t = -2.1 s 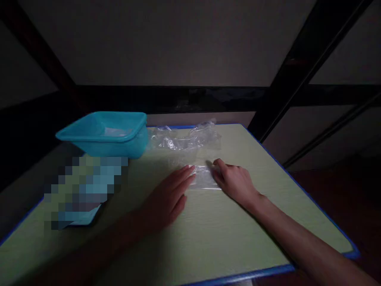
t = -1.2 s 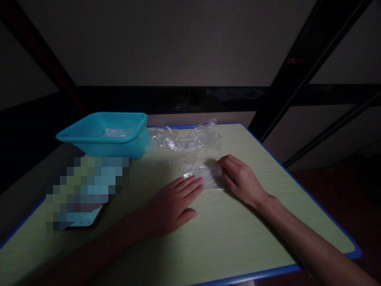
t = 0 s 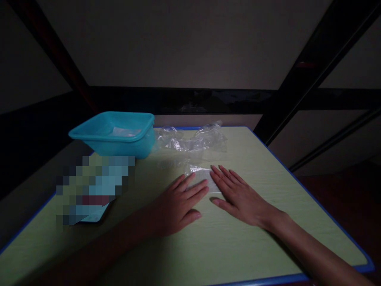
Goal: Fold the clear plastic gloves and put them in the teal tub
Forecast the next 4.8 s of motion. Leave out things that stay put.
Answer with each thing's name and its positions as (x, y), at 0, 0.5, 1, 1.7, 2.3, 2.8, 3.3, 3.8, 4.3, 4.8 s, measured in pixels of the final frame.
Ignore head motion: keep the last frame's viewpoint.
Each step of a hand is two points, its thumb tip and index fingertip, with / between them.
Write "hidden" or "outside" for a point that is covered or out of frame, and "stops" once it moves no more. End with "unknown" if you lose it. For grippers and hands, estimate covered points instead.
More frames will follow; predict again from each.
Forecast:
clear plastic glove: (205, 180) (209, 181) (210, 186) (206, 194) (204, 193) (206, 193) (204, 196) (207, 200) (210, 192) (199, 198)
left hand: (199, 215)/(209, 191) (197, 214)/(210, 194) (194, 208)/(204, 201) (191, 213)/(201, 213) (194, 214)/(199, 218) (198, 222)/(203, 209) (198, 210)/(202, 207) (194, 211)/(205, 205) (195, 195)/(197, 206) (195, 190)/(192, 199)
right hand: (211, 202)/(209, 174) (227, 177)/(218, 176) (228, 177)/(224, 189) (221, 213)/(217, 216) (222, 223)/(222, 228) (222, 217)/(216, 221) (220, 216)/(212, 207) (219, 205)/(207, 198) (218, 186)/(217, 199) (199, 199)/(198, 193)

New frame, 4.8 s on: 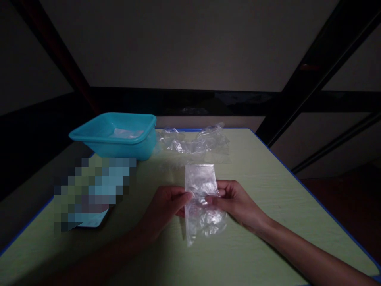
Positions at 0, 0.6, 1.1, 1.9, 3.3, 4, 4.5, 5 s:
clear plastic glove: (203, 203) (203, 198) (204, 194) (207, 207) (209, 197) (204, 197) (204, 195) (202, 191)
left hand: (198, 195)/(195, 204) (194, 194)/(193, 200) (194, 193)/(197, 192) (190, 190)/(192, 180) (195, 199)/(195, 194) (194, 198)/(196, 183) (195, 199)/(194, 178) (195, 200)/(191, 172)
right hand: (203, 205)/(201, 197) (205, 197)/(206, 194) (210, 194)/(212, 194) (219, 192)/(211, 195) (213, 181)/(225, 176) (206, 199)/(205, 188) (207, 204)/(201, 176) (209, 195)/(205, 175)

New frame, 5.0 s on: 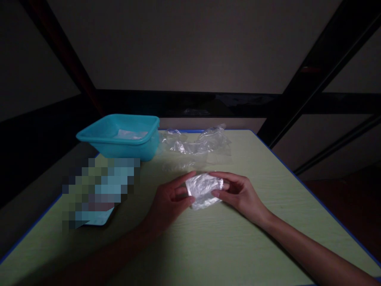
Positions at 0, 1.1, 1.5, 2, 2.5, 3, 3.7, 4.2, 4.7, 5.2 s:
clear plastic glove: (205, 191) (212, 213) (208, 198) (203, 193) (204, 193) (203, 191) (204, 192) (204, 192) (204, 193) (207, 195)
left hand: (198, 199)/(194, 172) (200, 216)/(208, 195) (198, 203)/(201, 182) (195, 198)/(194, 175) (197, 199)/(195, 174) (191, 186)/(192, 172) (191, 186)/(191, 172) (188, 184)/(191, 170) (171, 164)/(168, 157) (137, 142)/(135, 147)
right hand: (211, 195)/(208, 176) (211, 196)/(206, 187) (215, 193)/(210, 170) (210, 206)/(203, 186) (209, 204)/(201, 178) (210, 204)/(201, 177) (209, 204)/(201, 177) (209, 204)/(202, 176) (208, 202)/(201, 178) (210, 202)/(206, 181)

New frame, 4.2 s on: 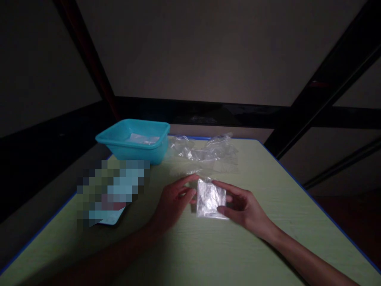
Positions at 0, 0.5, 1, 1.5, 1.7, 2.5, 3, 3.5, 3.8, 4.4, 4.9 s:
clear plastic glove: (211, 199) (211, 201) (213, 203) (202, 165) (185, 143) (158, 144) (153, 140) (144, 127) (152, 141) (152, 143) (151, 146)
left hand: (196, 190)/(198, 176) (181, 169)/(178, 163) (150, 147)/(147, 151) (148, 143)/(149, 153) (152, 145)/(158, 157) (158, 148)/(152, 139) (151, 130)/(151, 128) (146, 121)/(140, 119) (146, 123)/(153, 127) (155, 130)/(157, 134) (158, 136)/(156, 141)
right hand: (217, 212)/(209, 183) (215, 210)/(208, 185) (217, 210)/(213, 189) (205, 167)/(204, 162) (188, 143)/(186, 136) (164, 133)/(170, 105) (162, 128)/(171, 105) (168, 127)/(177, 108) (176, 132)/(182, 114) (182, 138)/(184, 123) (181, 138)/(183, 128)

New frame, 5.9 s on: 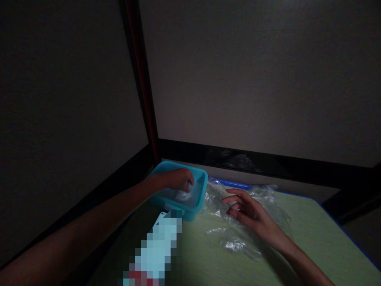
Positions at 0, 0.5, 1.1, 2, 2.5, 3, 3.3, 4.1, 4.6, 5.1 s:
clear plastic glove: (238, 231) (238, 231) (238, 231) (238, 231) (238, 231) (238, 231) (238, 231) (245, 241) (255, 250) (254, 258)
left hand: (189, 191)/(190, 189) (197, 196)/(200, 192) (190, 193)/(195, 192) (195, 191)/(196, 187) (204, 189)/(212, 190) (233, 284)/outside outside outside/(242, 267) (225, 272)/(229, 253) (221, 263)/(217, 240)
right hand: (229, 211)/(227, 195) (226, 211)/(222, 197) (224, 212)/(221, 198) (237, 222)/(231, 202) (277, 255)/(262, 224) (274, 274)/(262, 263) outside/(252, 257) (269, 281)/(261, 268) (305, 271)/(295, 264) (311, 284)/(298, 262)

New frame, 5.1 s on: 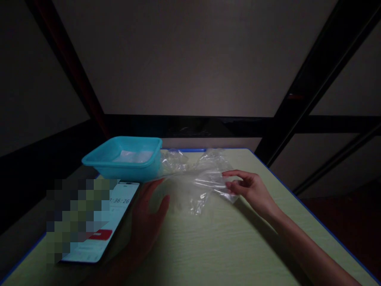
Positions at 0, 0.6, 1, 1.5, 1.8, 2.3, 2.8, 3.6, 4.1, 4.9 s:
clear plastic glove: (196, 188) (189, 239) (203, 233) (208, 231) (208, 230) (208, 229) (212, 231) (214, 232) (215, 233) (218, 232)
left hand: (167, 193)/(164, 181) (171, 204)/(175, 187) (179, 229)/(193, 234) (181, 251)/(189, 262) (183, 255)/(199, 246) (209, 273)/(212, 273) (189, 233)/(199, 232) (176, 210)/(180, 197) (170, 202)/(171, 198) (200, 275)/(215, 252)
right hand: (224, 184)/(222, 178) (213, 215)/(219, 217) (209, 209)/(199, 192) (239, 184)/(234, 167) (232, 188)/(222, 183) (199, 239)/(184, 216) (207, 249)/(193, 213) unknown

